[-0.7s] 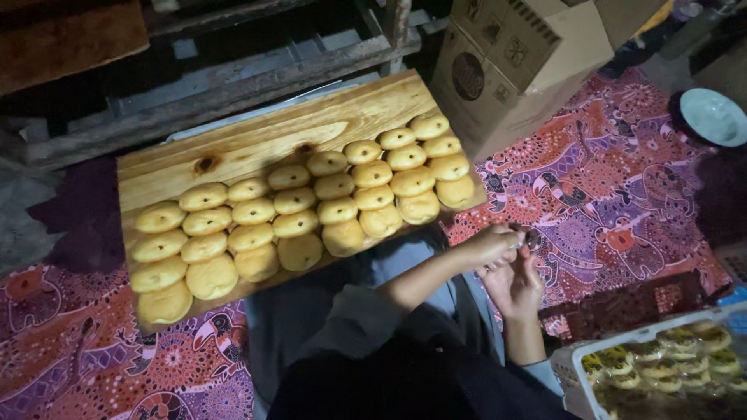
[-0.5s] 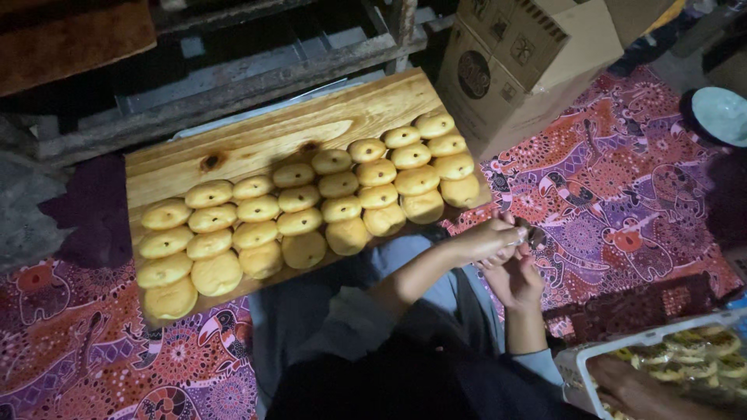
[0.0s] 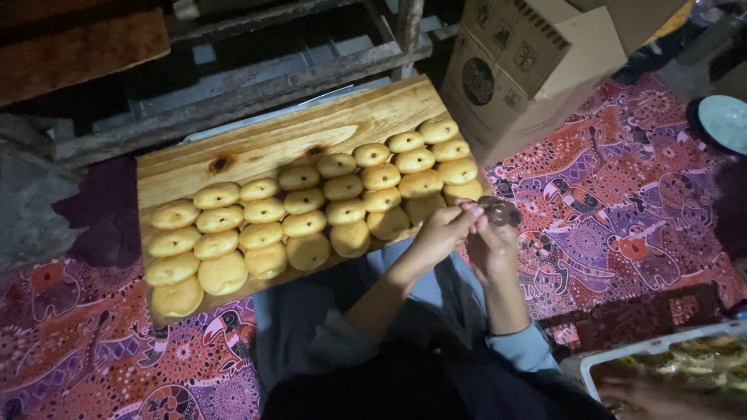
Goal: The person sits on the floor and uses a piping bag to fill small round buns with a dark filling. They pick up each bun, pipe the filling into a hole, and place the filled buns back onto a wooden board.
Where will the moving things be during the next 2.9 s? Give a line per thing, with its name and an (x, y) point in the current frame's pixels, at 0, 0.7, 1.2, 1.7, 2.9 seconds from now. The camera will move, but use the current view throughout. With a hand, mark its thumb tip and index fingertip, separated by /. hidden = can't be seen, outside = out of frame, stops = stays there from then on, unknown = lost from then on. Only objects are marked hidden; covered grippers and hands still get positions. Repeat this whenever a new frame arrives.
piping bag with dark filling: (495, 212) (454, 203) (432, 217) (424, 221) (386, 214)
left hand: (476, 213)/(477, 229) (442, 215)/(439, 228) (438, 238)/(436, 254) (414, 253)/(412, 266) (409, 297)/(404, 308)
right hand: (483, 218)/(471, 209) (464, 216)/(446, 222) (447, 216)/(441, 229) (433, 229)/(422, 235) (376, 215)/(374, 204)

